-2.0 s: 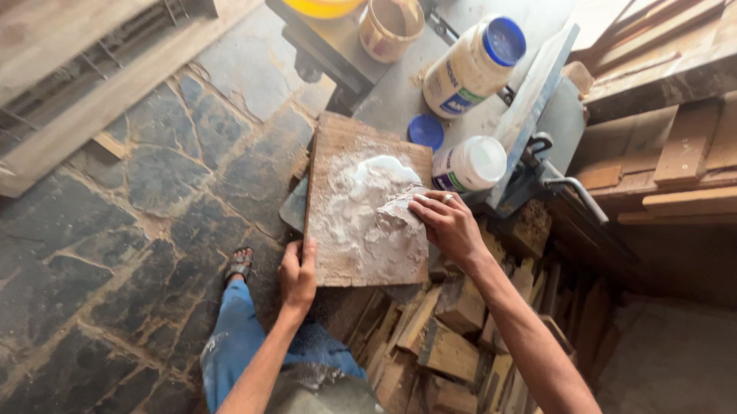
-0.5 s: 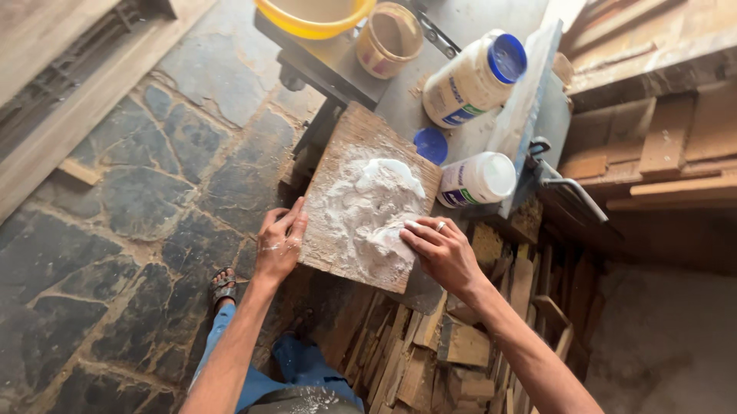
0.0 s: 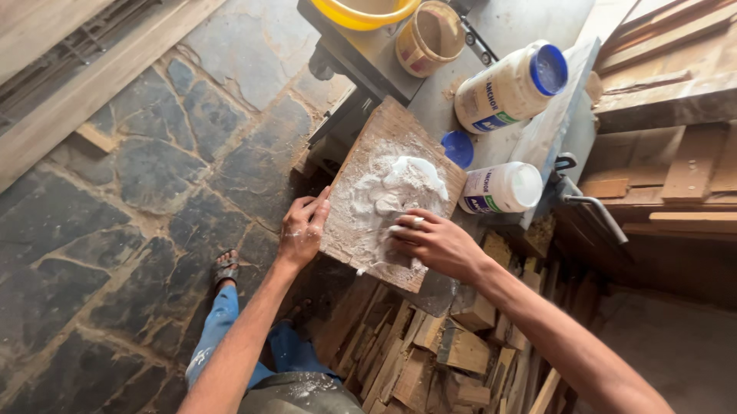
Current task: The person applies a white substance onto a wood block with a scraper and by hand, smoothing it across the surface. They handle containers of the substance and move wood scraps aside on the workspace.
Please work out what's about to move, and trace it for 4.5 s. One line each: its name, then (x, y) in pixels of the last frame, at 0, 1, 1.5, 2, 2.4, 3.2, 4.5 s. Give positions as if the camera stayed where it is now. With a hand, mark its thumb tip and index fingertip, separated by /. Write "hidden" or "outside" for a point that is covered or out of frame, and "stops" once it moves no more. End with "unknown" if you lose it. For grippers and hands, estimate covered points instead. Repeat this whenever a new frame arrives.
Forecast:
flat metal putty scraper: (397, 243) (442, 226) (418, 233) (407, 224) (428, 195) (429, 232) (442, 202)
rectangular wooden mixing board: (390, 197) (401, 188) (394, 187) (389, 182) (408, 177) stops
left hand: (324, 204)/(326, 190) (331, 207)/(331, 189) (327, 204)/(328, 185) (324, 200)/(324, 182) (299, 198)/(298, 175) (274, 265)/(292, 229) (349, 317)/(375, 279)
right hand: (419, 250)/(394, 245) (440, 230)/(437, 237) (429, 245)/(427, 227) (426, 241)/(419, 228) (422, 211)/(429, 216) (438, 241)/(435, 250) (440, 211)/(444, 227)

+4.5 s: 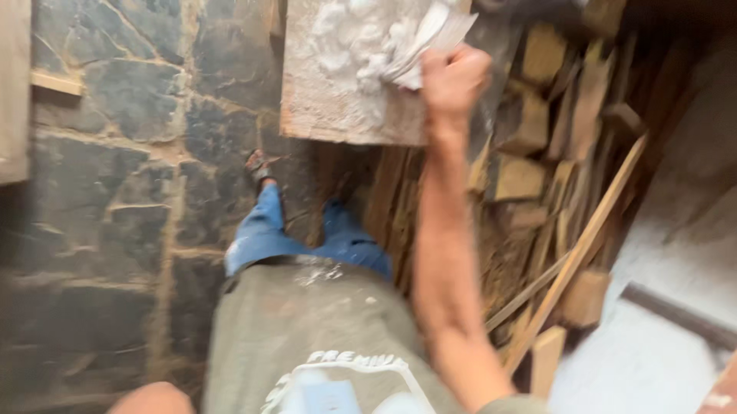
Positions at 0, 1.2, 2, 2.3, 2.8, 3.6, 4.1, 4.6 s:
flat metal putty scraper: (433, 46) (394, 87) (380, 90) (385, 106) (372, 117) (377, 125) (379, 102) outside
rectangular wooden mixing board: (363, 37) (332, 46) (336, 43) (330, 51) (332, 50) (330, 70) (334, 63) (322, 57)
left hand: (248, 361)/(289, 275) (259, 96)/(270, 104) (259, 96)/(264, 97) (258, 95)/(263, 99) (260, 98)/(265, 104) (263, 107)/(268, 115) (262, 105)/(267, 108) (252, 106)/(261, 108)
right hand: (433, 62)/(442, 84) (394, 114)/(397, 131) (388, 111)/(377, 83) (412, 126)/(396, 104) (392, 125)/(377, 112) (397, 128)/(385, 116) (400, 108)/(389, 99) outside

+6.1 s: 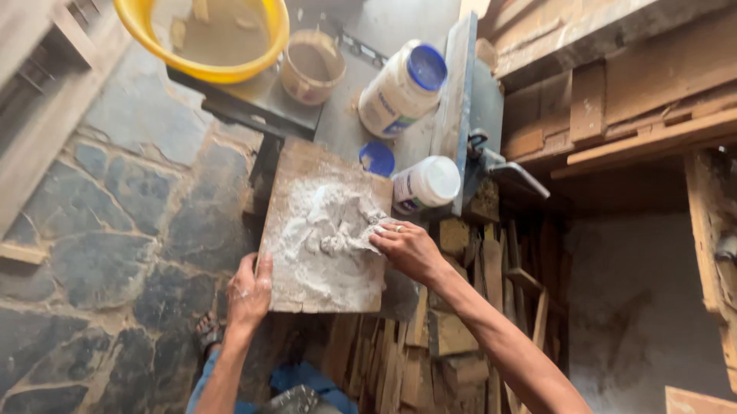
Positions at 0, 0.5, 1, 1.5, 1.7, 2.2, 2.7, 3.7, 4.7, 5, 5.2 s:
flat metal putty scraper: (374, 230) (323, 190) (343, 231) (340, 241) (363, 215) (363, 217) (338, 179) (358, 213) (325, 194) (340, 216) (342, 233)
rectangular wooden mixing board: (326, 230) (326, 230) (308, 231) (314, 220) (322, 222) (326, 213) (325, 228) (309, 231) (330, 243) (316, 240) (312, 244)
left hand: (266, 253)/(258, 254) (266, 258)/(262, 261) (248, 259)/(250, 265) (260, 253)/(248, 240) (265, 245)/(253, 234) (264, 228)/(251, 215) (264, 238)/(250, 225) (258, 261)/(249, 232) (250, 291)/(246, 278) (239, 298)/(249, 281) (237, 299)/(246, 282)
right hand: (386, 245)/(375, 238) (339, 189)/(332, 180) (355, 239)/(345, 228) (352, 226)/(347, 228) (363, 214)/(359, 211) (375, 232)/(357, 214) (359, 176)/(347, 173) (371, 204)/(366, 218) (339, 189)/(329, 186) (346, 202)/(345, 202) (354, 224)/(356, 227)

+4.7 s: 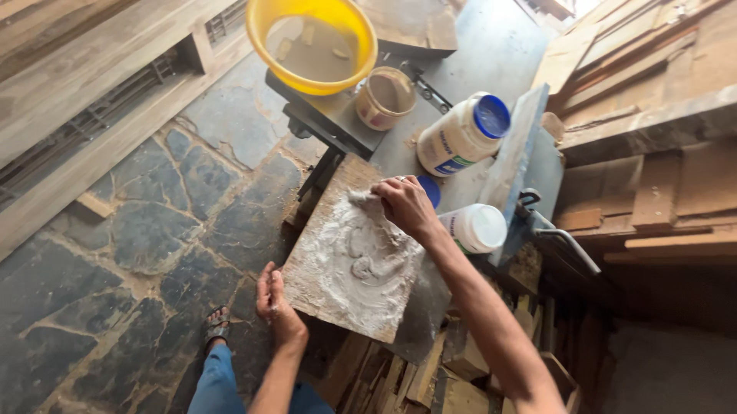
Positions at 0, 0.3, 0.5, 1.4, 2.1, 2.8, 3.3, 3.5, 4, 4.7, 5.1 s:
flat metal putty scraper: (366, 198) (376, 226) (374, 247) (388, 243) (404, 217) (376, 249) (376, 269) (380, 267) (379, 275) (382, 290) (382, 290)
rectangular wooden mixing board: (358, 250) (346, 245) (342, 247) (347, 244) (353, 245) (342, 239) (355, 231) (354, 233) (361, 235) stops
left hand: (272, 273)/(271, 262) (259, 278)/(273, 266) (257, 278)/(270, 267) (261, 271)/(272, 262) (266, 271)/(274, 264) (260, 266)/(271, 257) (269, 260)/(278, 253) (269, 258)/(270, 251) (293, 293)/(265, 277) (275, 314)/(249, 294) (265, 316)/(232, 293)
right hand: (381, 197)/(372, 191) (384, 214)/(383, 214) (386, 239)/(387, 244) (404, 257)/(388, 239) (420, 220)/(412, 211) (392, 239)/(388, 257) (388, 275)/(380, 257) (397, 283)/(392, 267) (398, 274)/(394, 279) (424, 263)/(425, 244) (415, 270)/(414, 260)

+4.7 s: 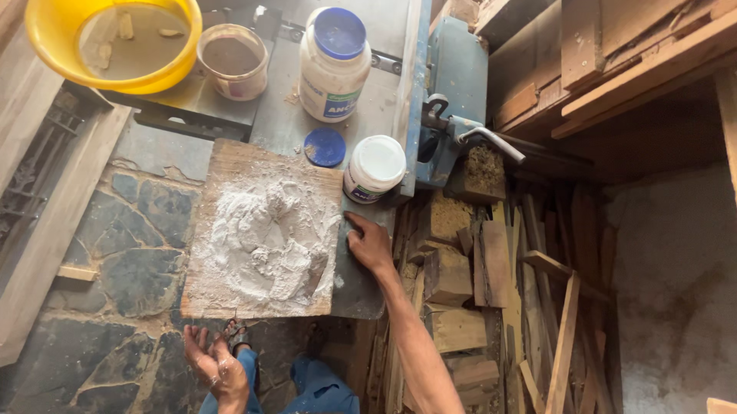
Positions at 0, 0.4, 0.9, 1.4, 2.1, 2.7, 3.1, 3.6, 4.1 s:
left hand: (218, 338)/(188, 329) (216, 341)/(175, 333) (217, 356)/(179, 350) (206, 365)/(169, 358) (222, 366)/(194, 351) (231, 376)/(218, 361) (237, 376)/(224, 362) (227, 384)/(211, 373) (237, 371)/(225, 356)
right hand: (351, 230)/(346, 211) (343, 241)/(342, 231) (322, 234)/(302, 219) (355, 238)/(346, 226) (319, 240)/(293, 211) (339, 224)/(311, 197) (349, 201)/(335, 191) (362, 234)/(339, 205) (350, 240)/(325, 205)

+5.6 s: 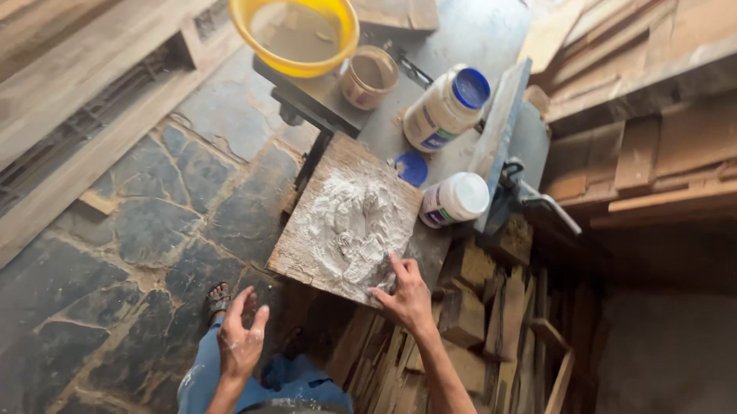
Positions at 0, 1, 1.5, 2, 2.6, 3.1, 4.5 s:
flat metal putty scraper: (378, 277) (332, 182) (335, 244) (324, 229) (353, 234) (331, 217) (369, 235)
rectangular wooden mixing board: (348, 221) (311, 225) (313, 224) (320, 232) (323, 240) (326, 247) (334, 233)
left hand: (263, 306)/(250, 287) (248, 250)/(254, 249) (250, 247)/(251, 245) (258, 254)/(259, 249) (263, 271)/(250, 265) (258, 281)/(244, 276) (265, 279)/(254, 270)
right hand: (370, 289)/(390, 253) (353, 192)/(349, 181) (349, 236)/(351, 245) (339, 247)/(320, 234) (371, 239)/(347, 232) (338, 225)/(322, 213) (387, 249)/(366, 237)

